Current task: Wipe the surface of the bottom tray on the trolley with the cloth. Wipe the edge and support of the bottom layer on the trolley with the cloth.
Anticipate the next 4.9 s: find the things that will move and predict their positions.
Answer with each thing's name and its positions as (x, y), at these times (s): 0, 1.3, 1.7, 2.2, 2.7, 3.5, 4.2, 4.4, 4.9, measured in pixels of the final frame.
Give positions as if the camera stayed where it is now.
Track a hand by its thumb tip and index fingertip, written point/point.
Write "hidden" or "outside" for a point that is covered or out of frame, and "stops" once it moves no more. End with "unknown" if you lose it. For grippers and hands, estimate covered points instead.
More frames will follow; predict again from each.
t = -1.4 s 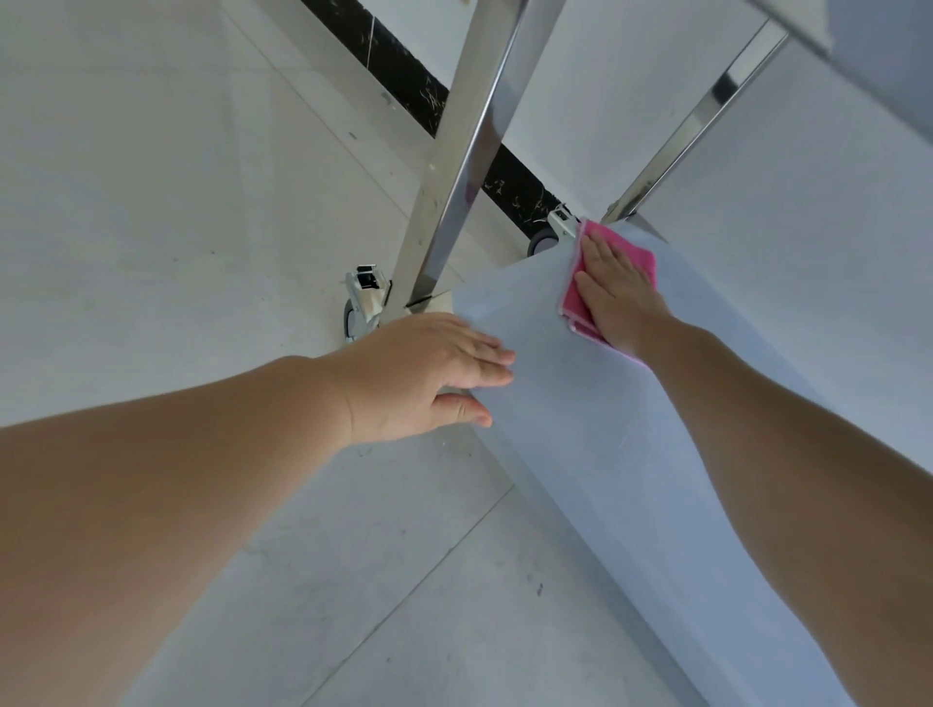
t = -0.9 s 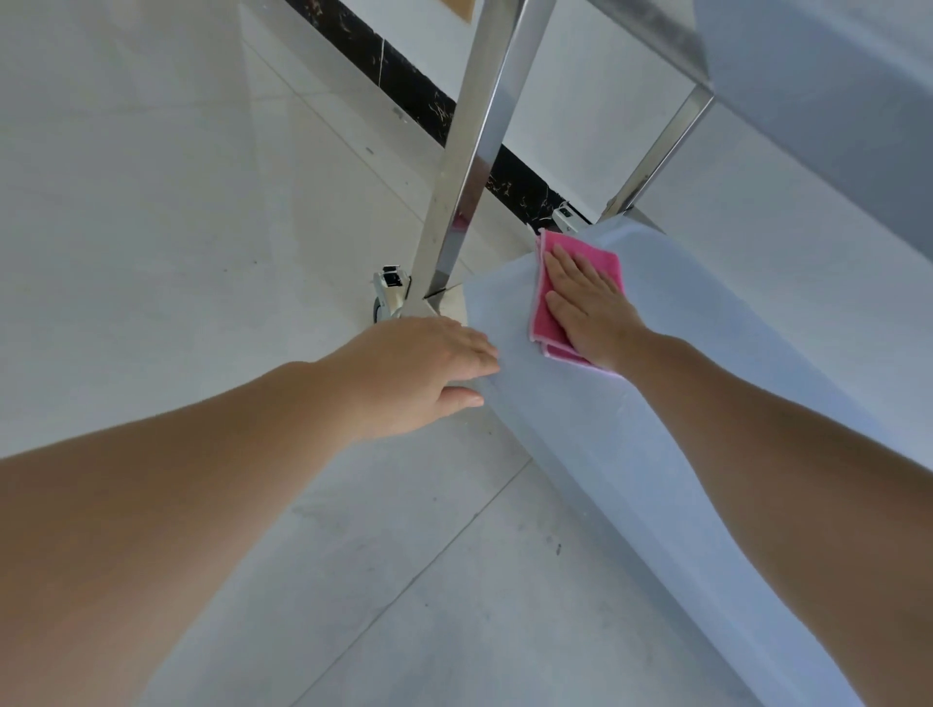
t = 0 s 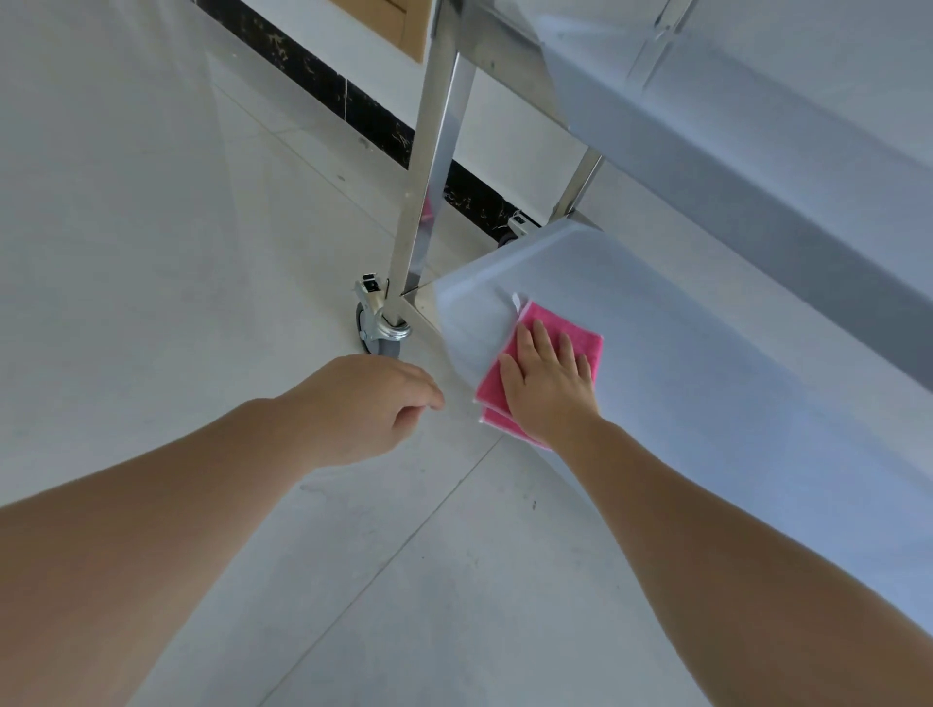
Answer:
pink cloth: (538, 367) (514, 340) hidden hidden hidden hidden hidden outside outside
left hand: (413, 399)/(443, 400) (519, 284)/(503, 279) unknown
right hand: (502, 359)/(521, 324) (481, 328)/(506, 346) unknown

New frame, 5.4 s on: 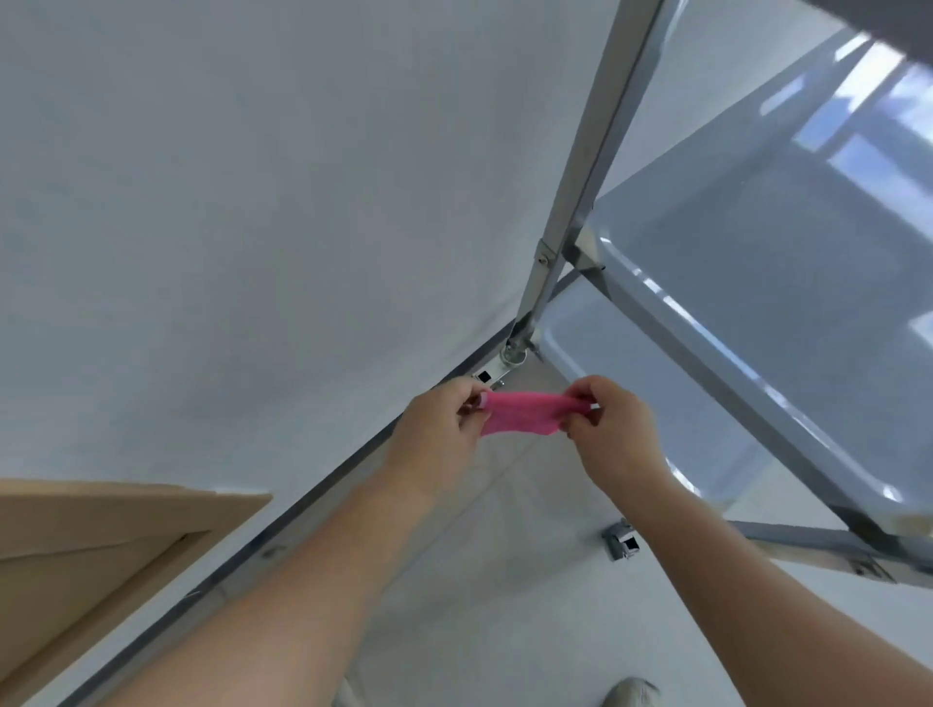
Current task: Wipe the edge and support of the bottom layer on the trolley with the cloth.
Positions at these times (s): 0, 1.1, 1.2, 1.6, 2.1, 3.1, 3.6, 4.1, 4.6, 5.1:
pink cloth: (525, 411) (537, 286) (537, 287) (534, 285) (533, 294) (528, 303) (557, 320) (622, 426) (734, 577) (805, 539)
left hand: (488, 400)/(496, 396) (516, 265)/(524, 253) (516, 268)/(527, 256) (485, 323)/(505, 310) (490, 373)/(503, 373) (476, 391)/(487, 393) (495, 391)/(505, 393) (564, 409)/(571, 407) (662, 450)/(670, 451) (660, 450)/(669, 454)
right hand: (575, 422)/(559, 401) (552, 291)/(560, 269) (536, 291)/(543, 271) (526, 269)/(546, 265) (519, 284)/(538, 279) (516, 286)/(530, 290) (543, 308)/(571, 293) (612, 412)/(643, 405) (722, 554)/(752, 563) (795, 511)/(826, 523)

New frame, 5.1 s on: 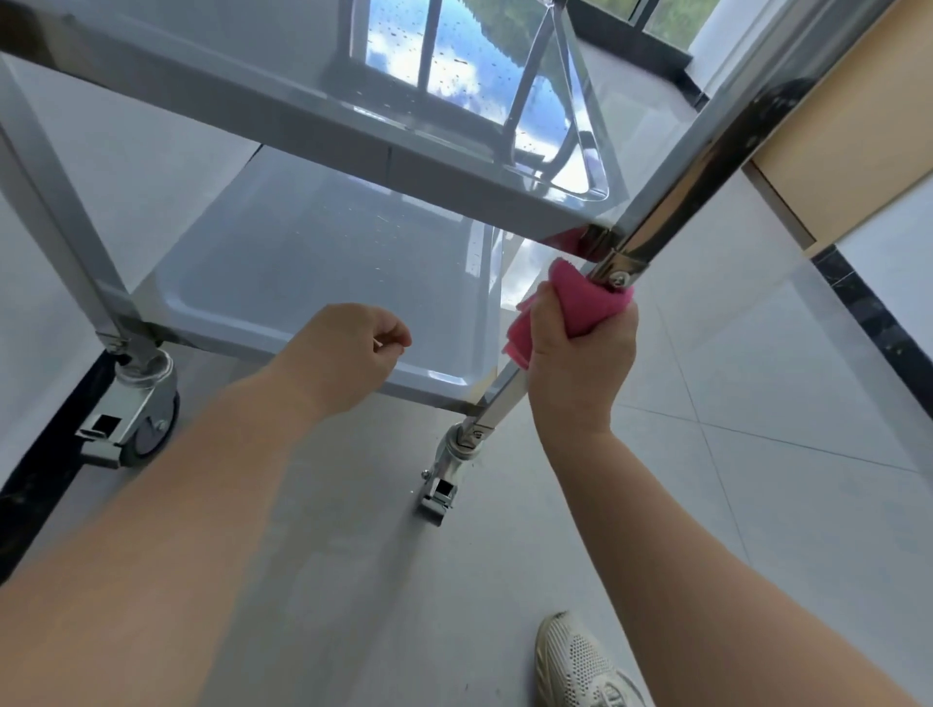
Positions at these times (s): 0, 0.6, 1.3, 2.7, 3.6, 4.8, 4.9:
pink cloth: (571, 308) (496, 410) (557, 320) (200, 409) (165, 347) (226, 349) (242, 352)
left hand: (396, 341)/(409, 341) (382, 353)/(397, 353) (404, 364)/(417, 365) (134, 421)/(138, 421) (103, 488)/(132, 460) (160, 558)/(211, 517) (173, 553)/(219, 517)
right hand: (546, 285)/(575, 276) (468, 390)/(497, 389) (545, 290)/(575, 300) (236, 412)/(213, 328) (227, 361)/(186, 324) (267, 391)/(200, 357) (284, 393)/(218, 361)

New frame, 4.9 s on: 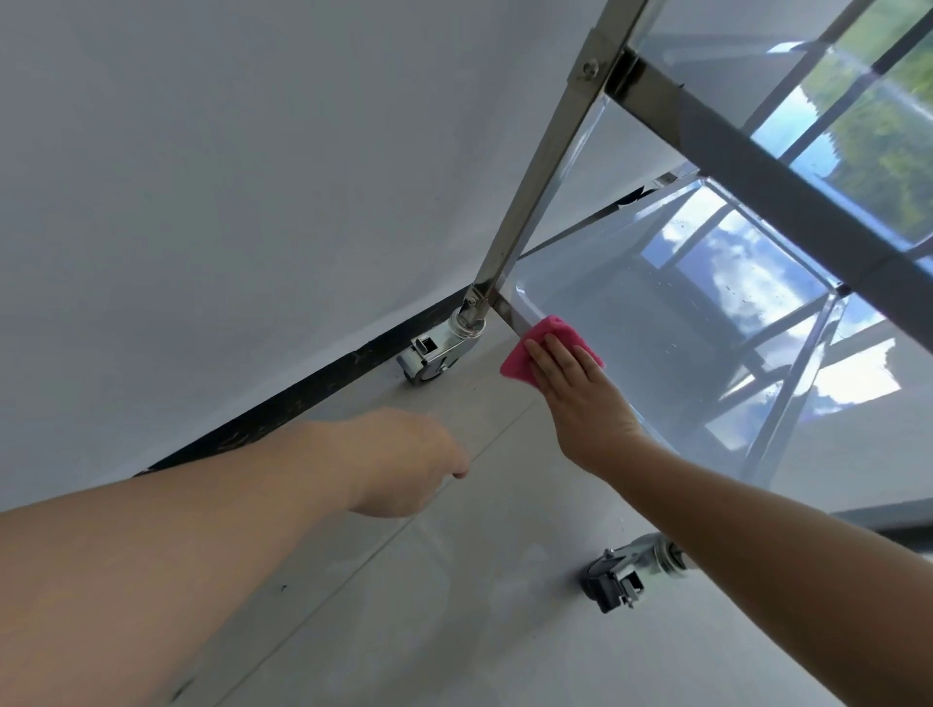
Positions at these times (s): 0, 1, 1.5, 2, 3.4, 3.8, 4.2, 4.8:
pink cloth: (548, 351) (646, 458) (678, 488) (608, 416) hidden hidden hidden hidden
left hand: (447, 464)/(477, 462) (542, 495)/(565, 497) (563, 505)/(583, 509) (509, 467)/(531, 472) unknown
right hand: (554, 401)/(529, 347) (622, 525)/(628, 451) (630, 545)/(656, 481) (630, 477)/(606, 434) unknown

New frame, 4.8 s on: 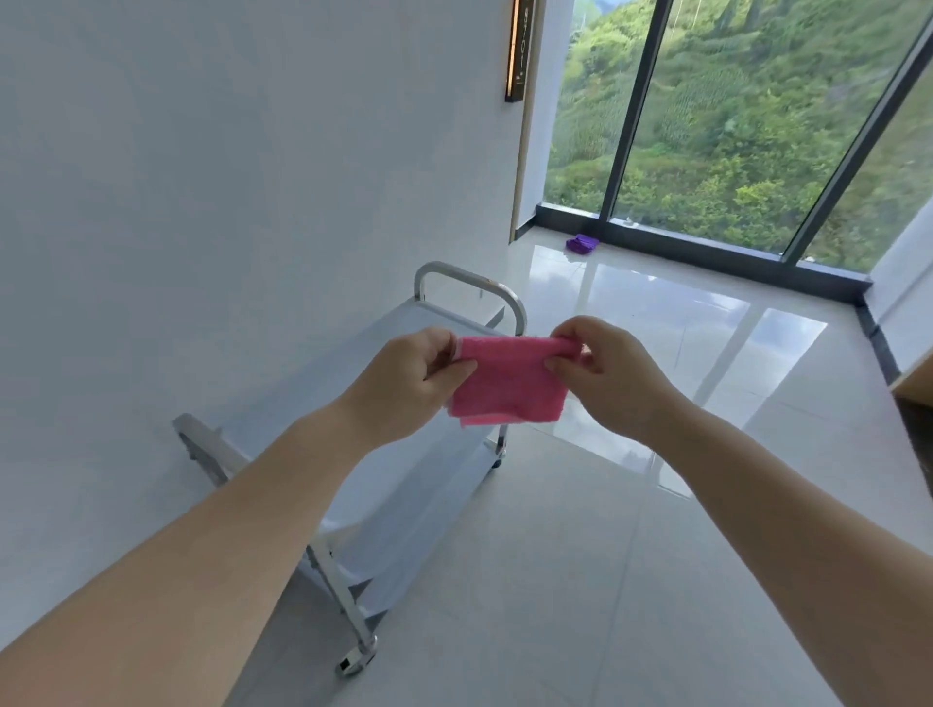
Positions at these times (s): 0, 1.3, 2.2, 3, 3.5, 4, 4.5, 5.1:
pink cloth: (510, 379) (421, 295) (441, 546) (411, 611) (392, 612) (384, 619) (377, 630) (390, 612)
left hand: (465, 357)/(468, 361) (399, 285)/(394, 298) (419, 574)/(418, 578) (416, 634)/(396, 634) (393, 632)/(381, 636) (386, 645)/(377, 641) (421, 659)/(418, 655) (431, 643)/(439, 659)
right hand: (551, 355)/(548, 353) (428, 283)/(411, 262) (438, 518)/(432, 526) (417, 595)/(403, 596) (399, 597)/(389, 596) (400, 607)/(385, 630) (394, 631)/(374, 650) (406, 612)/(388, 630)

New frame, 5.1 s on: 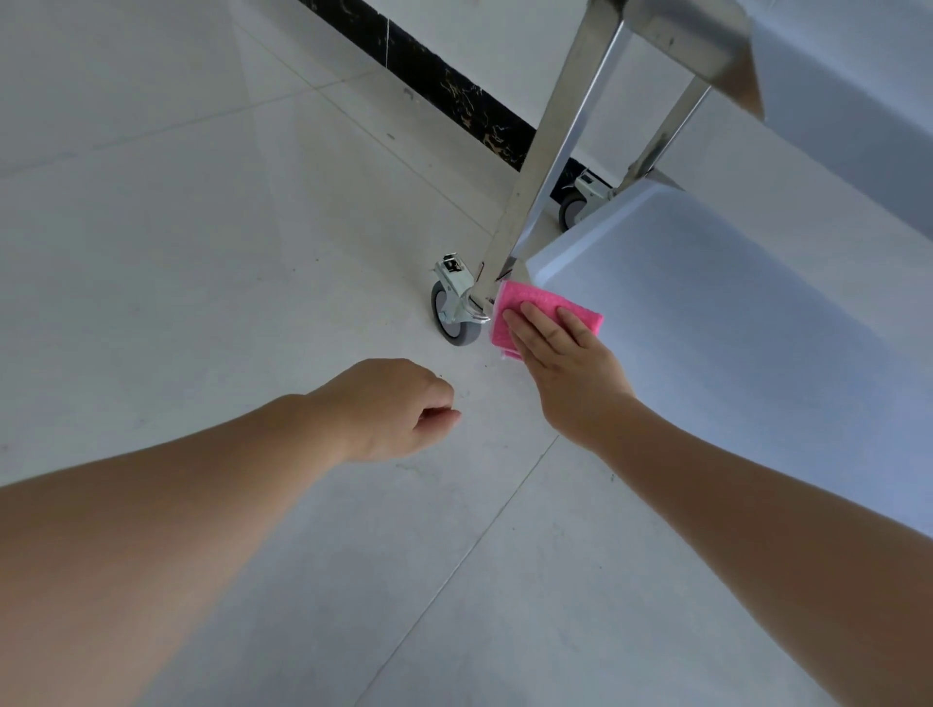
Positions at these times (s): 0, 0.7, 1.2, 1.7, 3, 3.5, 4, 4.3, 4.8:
pink cloth: (541, 322) (600, 373) (624, 400) (659, 436) (775, 545) (733, 519) (784, 567) (821, 600) (874, 648)
left hand: (456, 408)/(415, 417) (505, 427)/(463, 435) (557, 436)/(512, 440) (618, 473)/(569, 466) (702, 517)/(653, 501) (708, 498)/(668, 490) (749, 548)/(695, 527) (779, 573)/(743, 561) (833, 605)/(794, 593)
right hand: (533, 370)/(504, 318) (589, 421)/(562, 363) (620, 447)/(589, 389) (666, 494)/(634, 438) (794, 589)/(749, 537) (726, 532)/(776, 479) (782, 580)/(828, 529) (826, 605)/(866, 557) (878, 654)/(926, 604)

